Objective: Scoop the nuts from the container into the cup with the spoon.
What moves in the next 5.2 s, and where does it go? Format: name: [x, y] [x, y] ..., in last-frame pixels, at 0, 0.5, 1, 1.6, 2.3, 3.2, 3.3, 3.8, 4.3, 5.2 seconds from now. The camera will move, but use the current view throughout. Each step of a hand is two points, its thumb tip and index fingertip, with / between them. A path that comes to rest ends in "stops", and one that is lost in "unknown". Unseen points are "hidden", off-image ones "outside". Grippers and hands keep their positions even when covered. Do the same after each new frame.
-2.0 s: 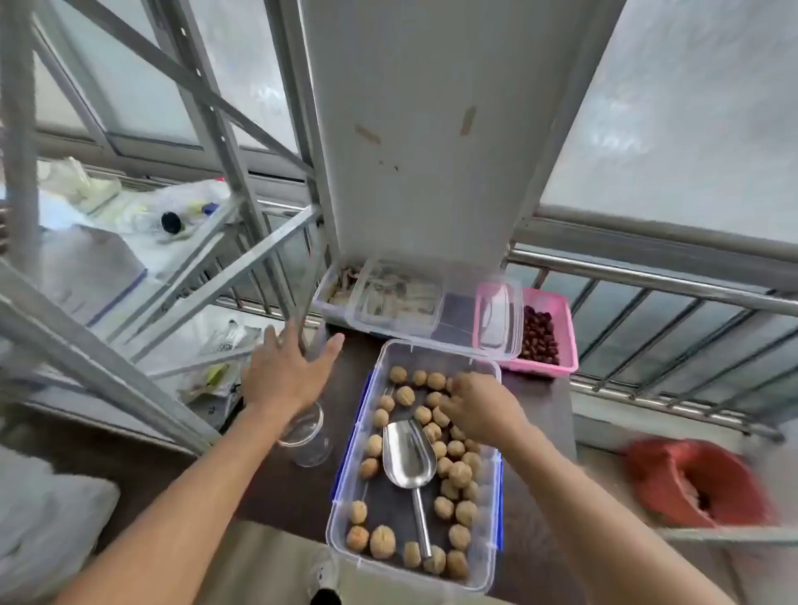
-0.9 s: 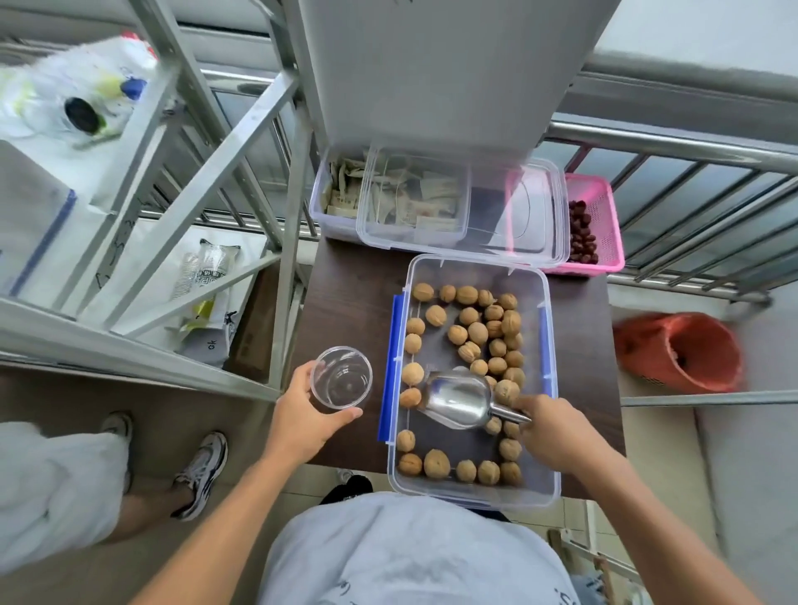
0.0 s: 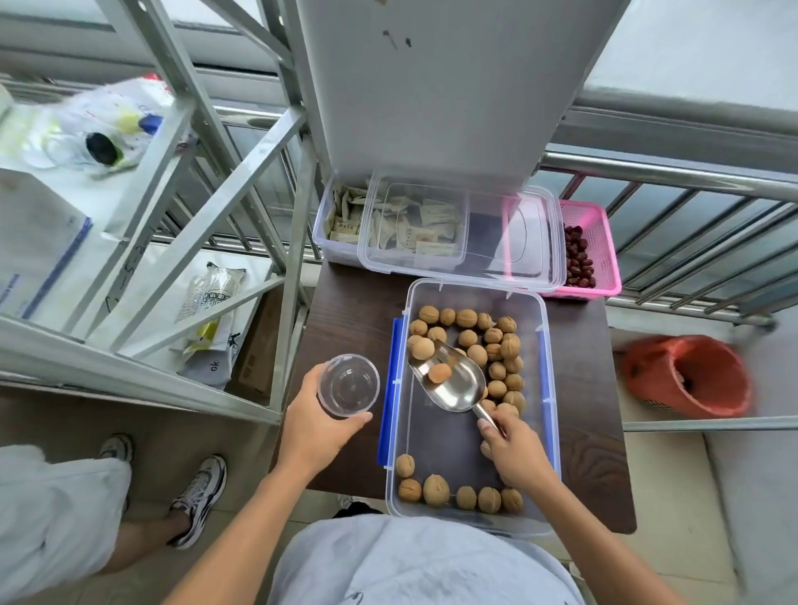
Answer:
clear plastic cup: [348, 387] [360, 389] stops
metal scoop: [454, 382] [467, 377] [435, 383] [461, 372] [448, 342] [430, 382] [427, 387] [439, 368] [497, 413] [477, 380]
single walnut: [439, 373] [457, 374] [430, 380] [361, 390] [363, 389] [363, 385] [365, 386] [372, 391] stops
pair of walnuts: hidden hidden hidden hidden [433, 332] [408, 378] [384, 382] [353, 394] stops
left hand: [371, 416]/[338, 366] [378, 420]/[350, 367] stops
right hand: [482, 419]/[480, 428] [500, 421]/[490, 426] [494, 416]/[496, 425] [515, 403]/[515, 420] [463, 368]/[464, 394] [486, 408]/[498, 430] [482, 407]/[499, 430] [499, 394]/[502, 421] [534, 427]/[552, 460] [500, 403]/[504, 429]

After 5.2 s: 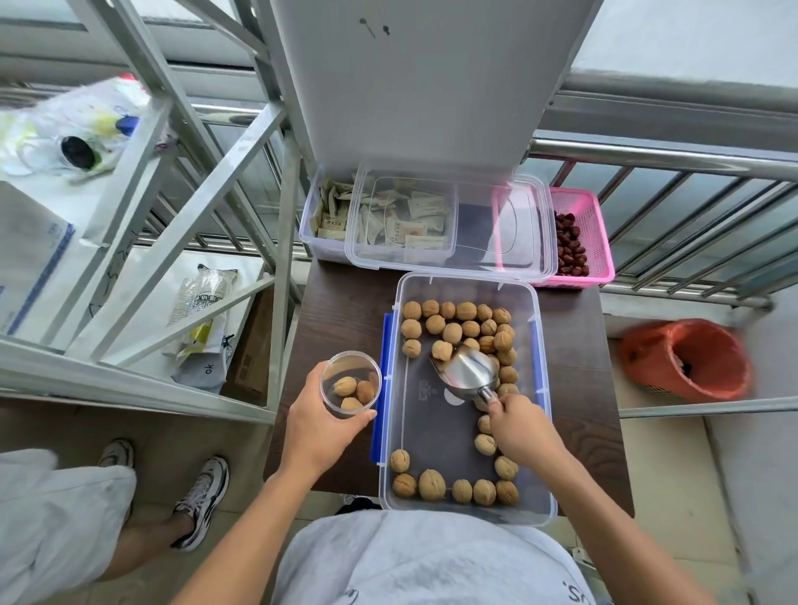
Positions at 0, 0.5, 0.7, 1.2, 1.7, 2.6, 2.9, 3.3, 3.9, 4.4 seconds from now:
clear plastic cup: [350, 384] [346, 384] [348, 385] [349, 387] [349, 386] [344, 392] [328, 376] [332, 379] [328, 383] [327, 383]
metal scoop: [469, 374] [453, 349] [455, 352] [467, 348] [459, 352] [443, 370] [482, 401] [451, 376] [435, 336] [438, 333]
pair of walnuts: hidden [440, 330] [441, 331] [452, 322] [450, 342] [334, 392] hidden hidden hidden hidden
left hand: [375, 415]/[344, 363] [372, 415]/[340, 363] [372, 415]/[338, 363] [375, 417]/[342, 366] [374, 416]/[342, 365] [369, 419]/[336, 373] [356, 400]/[311, 356] [361, 406]/[319, 361] stops
right hand: [493, 396]/[498, 422] [466, 373]/[475, 396] [465, 379]/[469, 408] [484, 389]/[490, 421] [497, 397]/[508, 421] [496, 392]/[527, 423] [513, 414]/[532, 443] [477, 396]/[488, 420] [444, 364]/[451, 382] [444, 377]/[449, 393]

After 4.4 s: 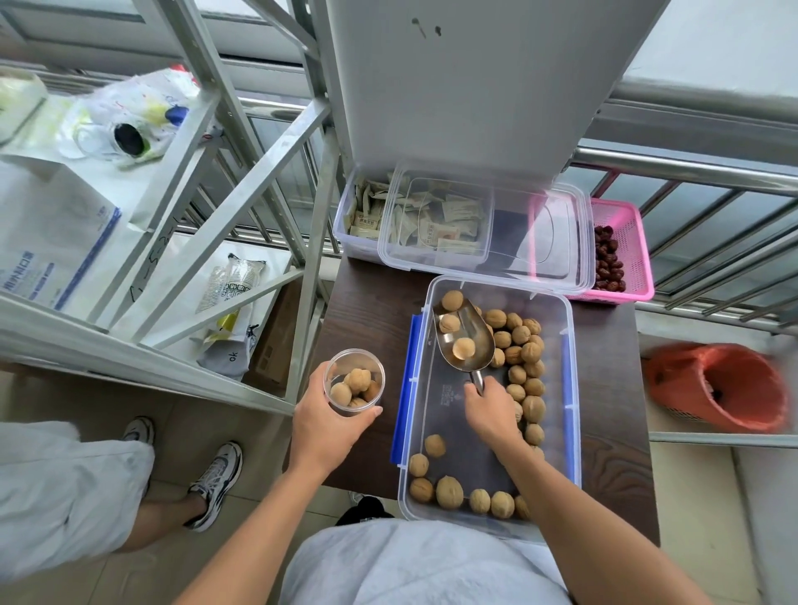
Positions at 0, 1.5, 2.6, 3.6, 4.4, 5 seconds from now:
clear plastic cup: [354, 382] [368, 390] [353, 367] [359, 381] [363, 387] [372, 388]
metal scoop: [466, 339] [449, 404] [515, 399] [484, 342] [502, 352] [450, 402]
left hand: [382, 411]/[343, 363] [391, 420]/[356, 368] [378, 401]/[340, 349] [385, 413]/[351, 363] [388, 420]/[353, 367] [396, 422]/[362, 359]
right hand: [470, 385]/[474, 401] [511, 432]/[538, 440] [535, 430]/[538, 447] [494, 368]/[498, 382] [520, 396]/[521, 412] [504, 430]/[524, 451]

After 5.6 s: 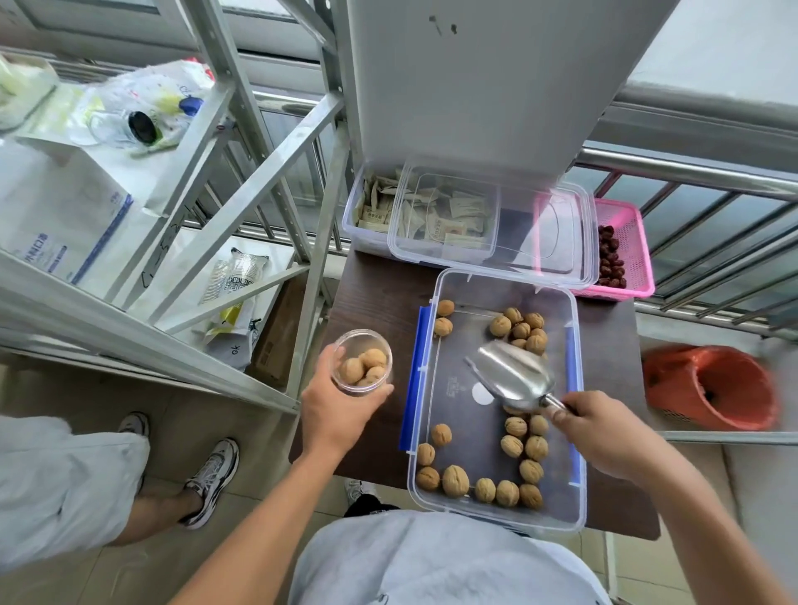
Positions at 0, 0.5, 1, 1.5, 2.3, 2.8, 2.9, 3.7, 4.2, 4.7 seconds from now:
clear plastic cup: [360, 362] [357, 371] [350, 372] [367, 371] [382, 375] [372, 364] [370, 362] [375, 365] [362, 371] [368, 372]
metal scoop: [514, 377] [474, 349] [469, 333] [488, 329] [457, 378] [490, 347] [516, 359] [506, 339] [492, 330] [493, 334]
left hand: [394, 397]/[353, 346] [385, 400]/[341, 351] [378, 401]/[334, 350] [395, 401]/[348, 350] [410, 404]/[375, 350] [403, 392]/[362, 348] [396, 382]/[351, 345] [405, 393]/[366, 351] [394, 400]/[356, 356] [398, 403]/[357, 352]
right hand: [548, 408]/[565, 435] [488, 382]/[494, 401] [476, 362]/[481, 380] [494, 371]/[500, 393] [513, 396]/[528, 410] [544, 383]/[541, 393] [557, 389]/[565, 410] [514, 362]/[513, 381] [501, 360]/[498, 386] [516, 370]/[520, 392]

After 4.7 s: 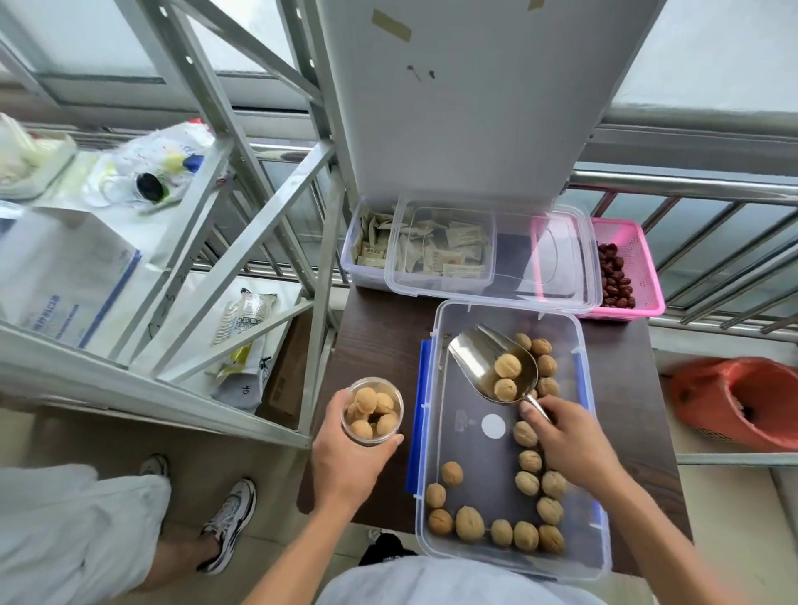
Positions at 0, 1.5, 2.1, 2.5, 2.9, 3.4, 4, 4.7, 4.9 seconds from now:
clear plastic cup: [372, 412] [387, 411] [383, 417] [381, 416] [377, 418] [370, 420] [382, 416] [373, 402] [378, 396]
metal scoop: [497, 367] [542, 463] [517, 380] [507, 367] [503, 352] [505, 362] [452, 421] [514, 401] [528, 421]
left hand: [403, 443]/[360, 392] [416, 439]/[380, 397] [413, 447]/[378, 406] [411, 446]/[375, 401] [408, 448]/[371, 405] [403, 448]/[364, 405] [413, 447]/[377, 399] [405, 427]/[364, 391] [408, 420]/[367, 387]
right hand: [524, 404]/[530, 427] [576, 474]/[602, 506] [533, 403]/[531, 428] [513, 388]/[512, 415] [510, 388]/[518, 421] [528, 400]/[537, 429] [508, 437]/[543, 458] [559, 421]/[578, 454] [568, 440]/[592, 472]

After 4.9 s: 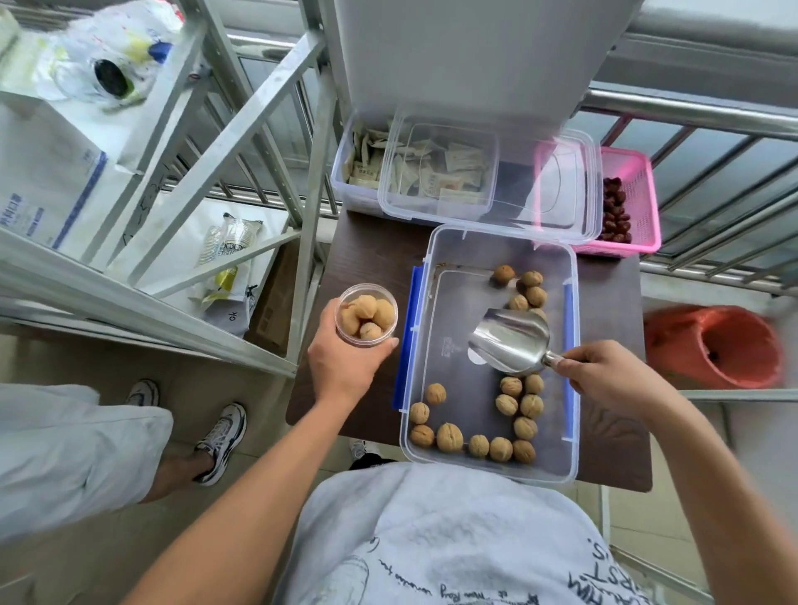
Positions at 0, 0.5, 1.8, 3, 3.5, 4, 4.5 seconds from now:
metal scoop: [514, 343] [543, 346] [525, 318] [467, 287] [483, 298] [438, 332] [445, 328]
three walnuts: hidden hidden hidden [457, 270] [483, 299] [427, 330] [386, 312]
left hand: [396, 339]/[355, 306] [394, 330]/[348, 294] [394, 346]/[351, 303] [395, 350]/[356, 303] [393, 355]/[350, 300] [407, 346]/[381, 300] [404, 351]/[379, 301]
right hand: [550, 361]/[570, 389] [571, 362]/[590, 393] [542, 339]/[540, 366] [482, 316]/[481, 347] [500, 330]/[503, 365] [483, 345]/[523, 375] [486, 331]/[536, 353]

